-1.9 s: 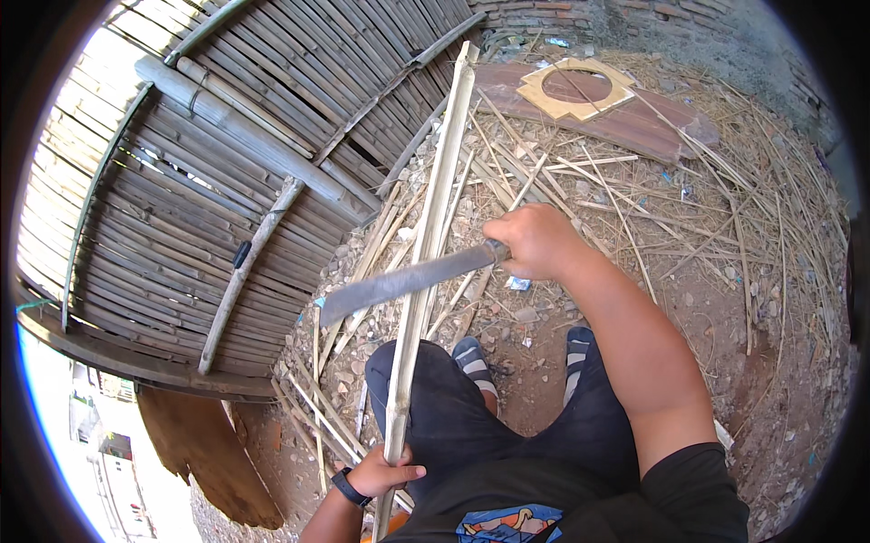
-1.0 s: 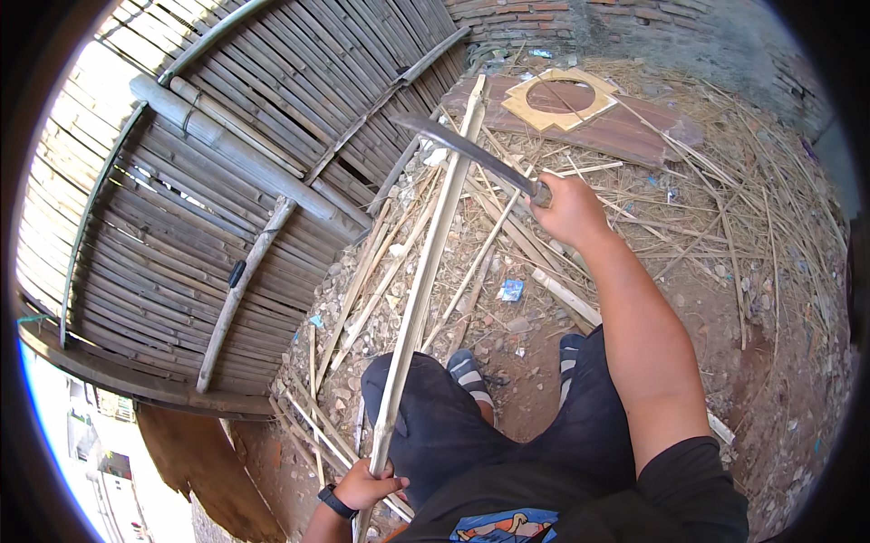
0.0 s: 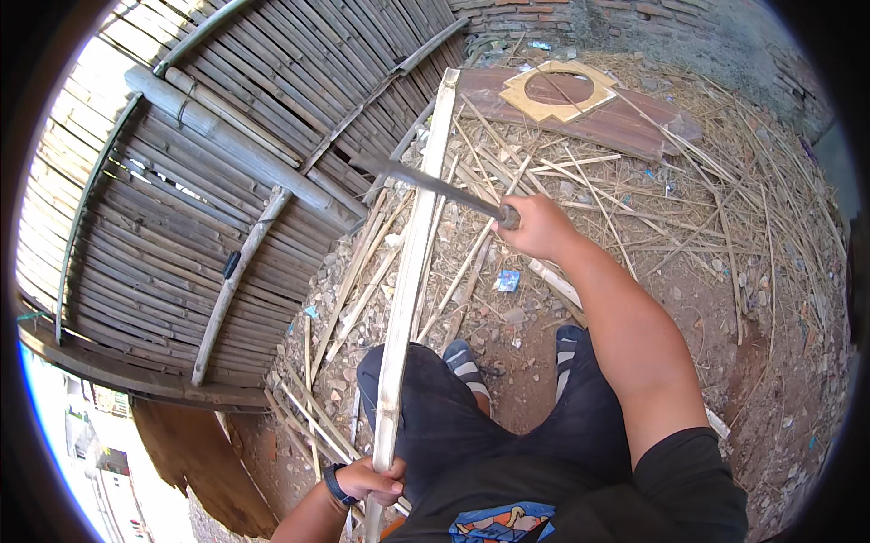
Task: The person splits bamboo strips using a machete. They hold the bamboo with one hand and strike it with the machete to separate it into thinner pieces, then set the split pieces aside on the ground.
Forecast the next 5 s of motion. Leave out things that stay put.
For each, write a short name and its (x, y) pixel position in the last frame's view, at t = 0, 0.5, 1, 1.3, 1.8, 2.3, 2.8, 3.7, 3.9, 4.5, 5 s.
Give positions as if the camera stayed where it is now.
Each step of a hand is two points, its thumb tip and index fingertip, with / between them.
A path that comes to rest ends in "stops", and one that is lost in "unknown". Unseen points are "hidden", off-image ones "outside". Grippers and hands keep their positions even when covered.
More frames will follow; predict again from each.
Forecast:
machete: (455, 194) (466, 179) (493, 168) (447, 162) (483, 160) (567, 121) (591, 119) (508, 176) (505, 179) (489, 204) (386, 247)
long split bamboo strip: (405, 292) (404, 284) (374, 270) (407, 267) (457, 262) (495, 244) (474, 238) (409, 295) (404, 300) (340, 309) (304, 289)
left hand: (398, 487)/(379, 478) (405, 481)/(384, 472) (406, 457)/(385, 452) (421, 414)/(399, 414) (437, 389)/(432, 375) (330, 468)/(311, 442) (283, 424)/(245, 379) (169, 515)/(137, 435) outside/(160, 478) (101, 461)/(81, 302) (72, 342)/(103, 229)
right hand: (503, 233)/(503, 225) (501, 222)/(508, 214) (511, 215)/(521, 210) (462, 252)/(461, 249) (466, 235)/(466, 235) (529, 165)/(523, 170) (550, 148)/(545, 158) (475, 209)/(474, 221) (469, 211)/(468, 225) (506, 242)/(529, 216) (412, 319)/(425, 287)

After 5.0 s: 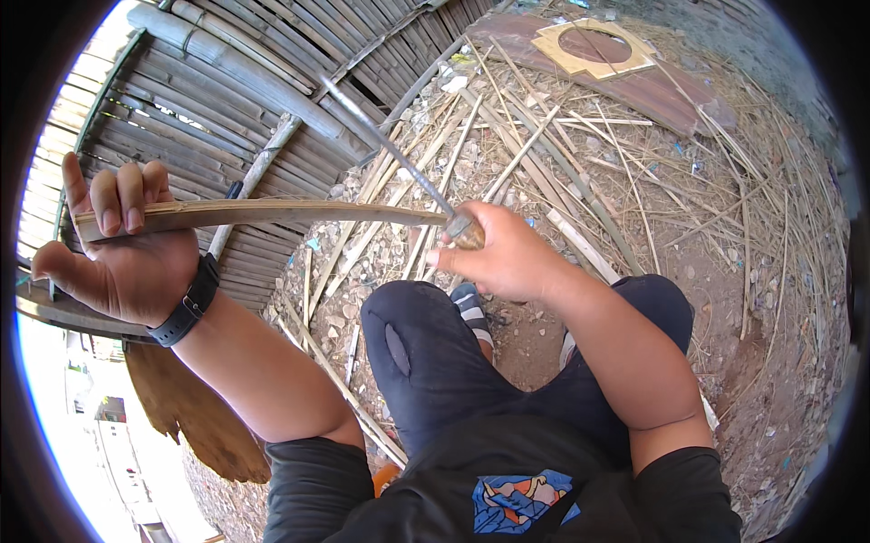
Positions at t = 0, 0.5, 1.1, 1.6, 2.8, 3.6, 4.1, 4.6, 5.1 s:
machete: (415, 172) (413, 201) (400, 219) (394, 231) (476, 224) (377, 221) (394, 229) (390, 229) (411, 225)
long split bamboo strip: (319, 210) (339, 197) (354, 226) (349, 226) (363, 199) (355, 211) (353, 216) stops
left hand: (46, 292)/(86, 150) (46, 258)/(98, 121) (62, 348)/(78, 177) (64, 340)/(77, 189) (87, 179)/(108, 158) (73, 249)/(102, 217) (78, 258)/(104, 193) (78, 271)/(103, 191) (79, 288)/(99, 196)
right hand: (438, 255)/(453, 221) (443, 285)/(455, 252) (445, 289)/(451, 260) (441, 294)/(443, 273) (463, 271)/(469, 272) (427, 269)/(431, 252) (440, 272)/(444, 261) (442, 271)/(443, 260) (443, 275)/(447, 265)

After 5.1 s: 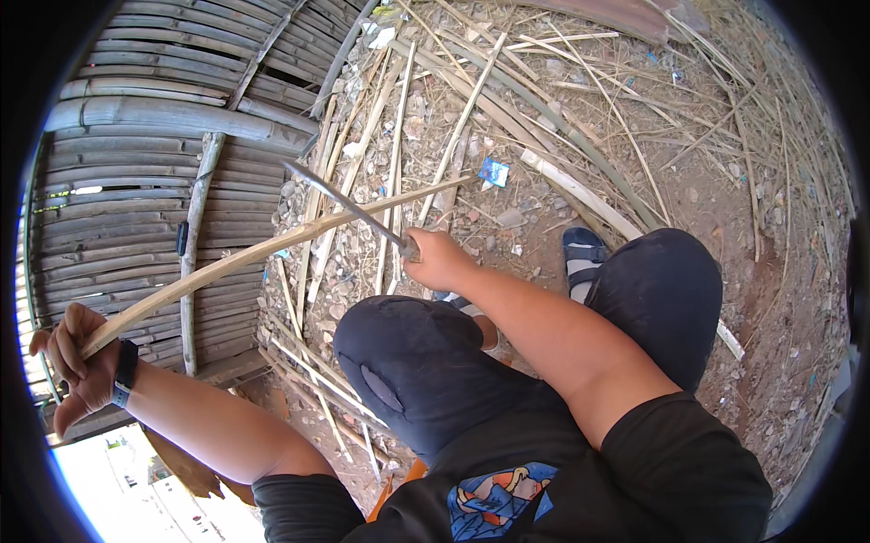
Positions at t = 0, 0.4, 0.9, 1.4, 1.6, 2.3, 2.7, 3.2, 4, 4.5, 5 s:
machete: (364, 216) (437, 203) (361, 213) (300, 220) (321, 201) (284, 223) (319, 206) (369, 200) (445, 176) (449, 153) (458, 114)
long split bamboo strip: (299, 233) (299, 234) (300, 231) (261, 240) (247, 242) (257, 237) (267, 236) (289, 231) (325, 271) (340, 270) (388, 231)
right hand: (416, 263)/(419, 249) (457, 258)/(464, 250) (417, 260)/(418, 245) (373, 278)/(370, 247) (382, 276)/(385, 252) (342, 295)/(350, 259) (365, 283)/(371, 264) (390, 267)/(397, 249) (423, 204)/(417, 200) (419, 202)/(423, 192) (420, 187)/(426, 166)

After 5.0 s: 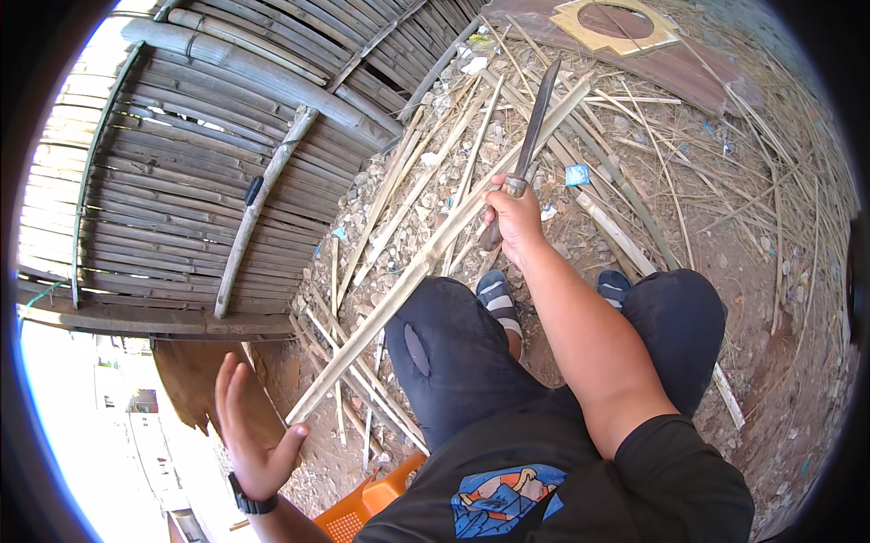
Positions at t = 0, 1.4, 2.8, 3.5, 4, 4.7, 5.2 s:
machete: (527, 147) (489, 183) (498, 167) (523, 134) (543, 90) (483, 262) (486, 249)
long split bamboo strip: (451, 228) (463, 217) (501, 210) (511, 215) (493, 209) (477, 217) (491, 203)
left hand: (303, 427)/(234, 371) (414, 437)/(428, 440) (406, 426)/(415, 443) (415, 429)/(417, 441) (406, 423)/(415, 443) (397, 418)/(409, 446) (399, 414)/(413, 442)
right hand: (486, 198)/(494, 183) (564, 217)/(561, 198) (571, 205)/(575, 193) (584, 190)/(583, 173) (579, 160)/(584, 152) (548, 222)/(543, 209) (549, 204)/(542, 194)

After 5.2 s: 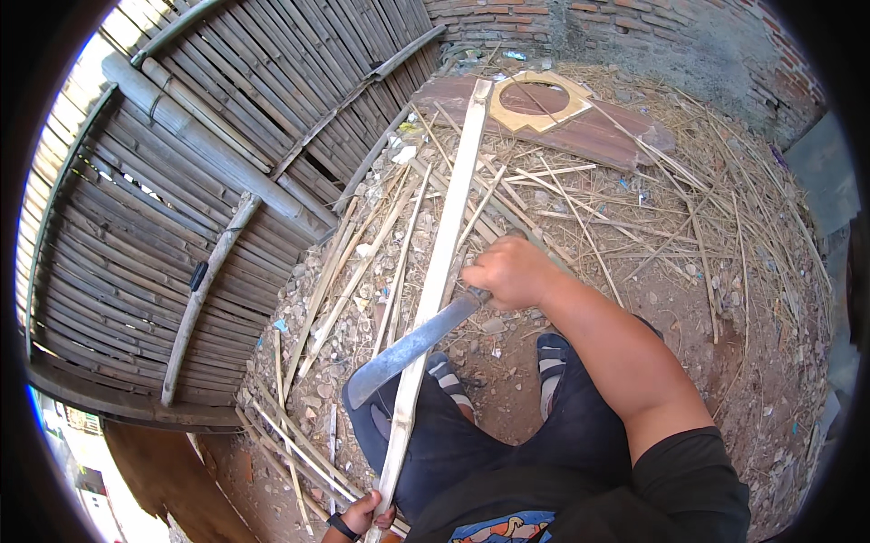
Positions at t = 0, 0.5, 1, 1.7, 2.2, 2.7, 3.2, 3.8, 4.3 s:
machete: (438, 327) (448, 321) (448, 300) (478, 185) (481, 181) (477, 214) (445, 257) (428, 304) (437, 306)
long split bamboo strip: (435, 285) (439, 283) (455, 280) (435, 277) (428, 280) (449, 292) (442, 296) (446, 291) (452, 286)
left hand: (371, 491)/(389, 516) (374, 494)/(392, 514) (390, 503)/(396, 508) (372, 491)/(388, 511) (379, 495)/(396, 512) (390, 501)/(391, 514) stops
right hand: (491, 281)/(484, 272) (502, 276)/(499, 268) (529, 276)/(518, 261) (517, 235)/(525, 224) (532, 237)/(528, 221) (540, 255)/(538, 240) (521, 284)/(518, 263) (508, 304)/(502, 281) (513, 298)/(504, 284)

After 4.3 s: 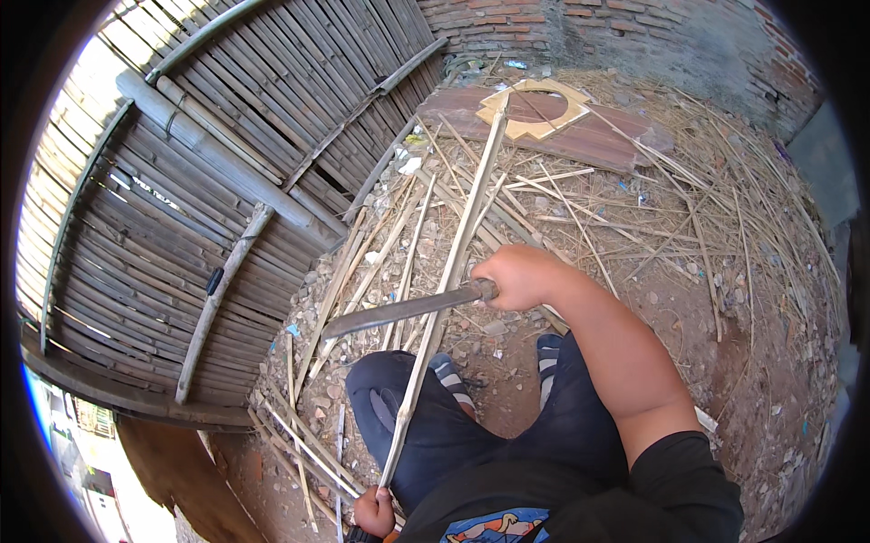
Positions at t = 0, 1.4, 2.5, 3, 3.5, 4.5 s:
machete: (428, 304) (498, 160) (433, 257) (416, 288) (407, 334) (417, 348)
long split bamboo strip: (447, 288) (420, 280) (437, 257) (425, 230) (414, 230) (416, 231)
left hand: (385, 488)/(390, 503) (357, 504)/(360, 507) (364, 451)/(364, 469) (374, 422)/(370, 442) (386, 423)/(383, 440) (402, 436)/(392, 450)
right hand: (498, 296)/(491, 283) (538, 214)/(540, 203) (507, 265)/(495, 249) (494, 289)/(483, 278) (473, 311)/(467, 299) (478, 305)/(469, 296)

